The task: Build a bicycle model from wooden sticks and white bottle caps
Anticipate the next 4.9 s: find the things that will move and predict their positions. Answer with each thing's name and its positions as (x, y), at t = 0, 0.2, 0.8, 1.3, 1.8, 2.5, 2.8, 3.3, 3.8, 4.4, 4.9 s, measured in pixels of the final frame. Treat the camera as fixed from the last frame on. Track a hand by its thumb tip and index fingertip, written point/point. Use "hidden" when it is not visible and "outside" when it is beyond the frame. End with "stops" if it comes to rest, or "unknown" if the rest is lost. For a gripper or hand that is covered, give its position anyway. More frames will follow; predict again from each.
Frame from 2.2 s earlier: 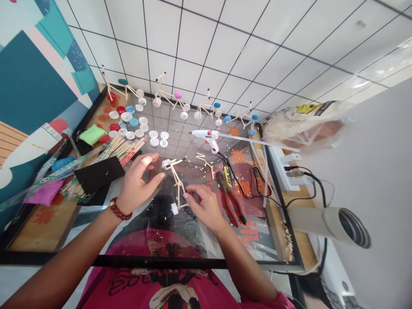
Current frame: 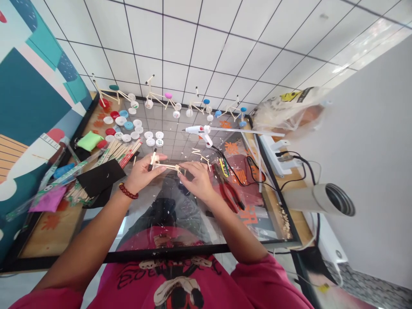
left hand: (166, 167)/(166, 159) (167, 167)/(167, 167) (166, 168)/(167, 168) (166, 168)/(167, 169) (166, 167)/(166, 168) (166, 167)/(166, 166) (167, 168)/(165, 163) (164, 167)/(164, 165) (166, 169)/(165, 165) (157, 180)/(154, 153) (155, 177)/(156, 160)

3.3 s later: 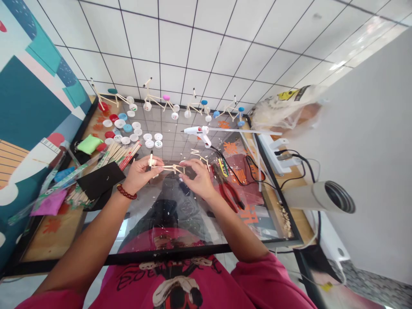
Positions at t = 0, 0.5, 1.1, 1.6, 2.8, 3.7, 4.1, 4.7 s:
left hand: (163, 168)/(163, 167) (164, 171)/(164, 166) (156, 182)/(153, 155) (155, 179)/(155, 162) (155, 179)/(155, 161) (156, 180)/(153, 157) (155, 180)/(153, 161) (156, 179)/(154, 164)
right hand: (181, 175)/(180, 165) (181, 177)/(180, 165) (181, 177)/(181, 164) (180, 176)/(178, 169) (179, 176)/(177, 172) (186, 179)/(187, 160) (183, 187)/(185, 159) (207, 148)/(211, 139)

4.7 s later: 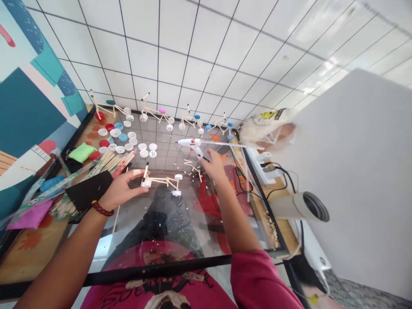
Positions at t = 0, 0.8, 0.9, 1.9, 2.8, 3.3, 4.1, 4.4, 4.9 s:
white hot glue gun: (191, 144) (197, 153) (196, 165) (191, 177) (192, 178) (193, 178) (193, 178) (189, 178) (193, 178)
right hand: (199, 159)/(203, 151) (196, 162)/(194, 159) (197, 174)/(194, 173) (196, 185)/(193, 178) unknown

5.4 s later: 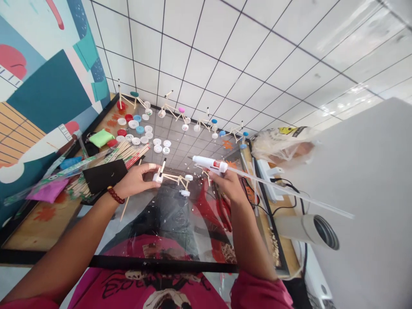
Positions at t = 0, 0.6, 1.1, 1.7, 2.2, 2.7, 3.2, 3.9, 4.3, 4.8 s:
white hot glue gun: (210, 165) (200, 145) stops
right hand: (209, 172)/(207, 167) (198, 151)/(198, 148) (190, 187)/(192, 181) (185, 184)/(183, 178) (184, 184)/(183, 178) (183, 186)/(184, 176) (183, 186)/(183, 178) (182, 187)/(183, 180) (182, 197)/(191, 171) (181, 200)/(192, 169)

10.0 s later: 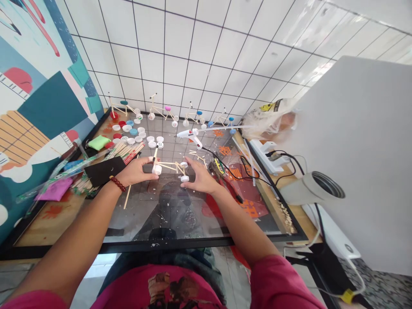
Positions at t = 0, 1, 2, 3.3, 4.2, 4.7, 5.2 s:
left hand: (160, 176)/(160, 161) (158, 177)/(159, 163) (158, 179)/(159, 162) (157, 179)/(160, 165) (160, 178)/(161, 160) (167, 170)/(164, 170) (166, 170)/(164, 170)
right hand: (181, 186)/(183, 157) (181, 187)/(183, 158) (181, 187)/(182, 159) (177, 174)/(177, 172) stops

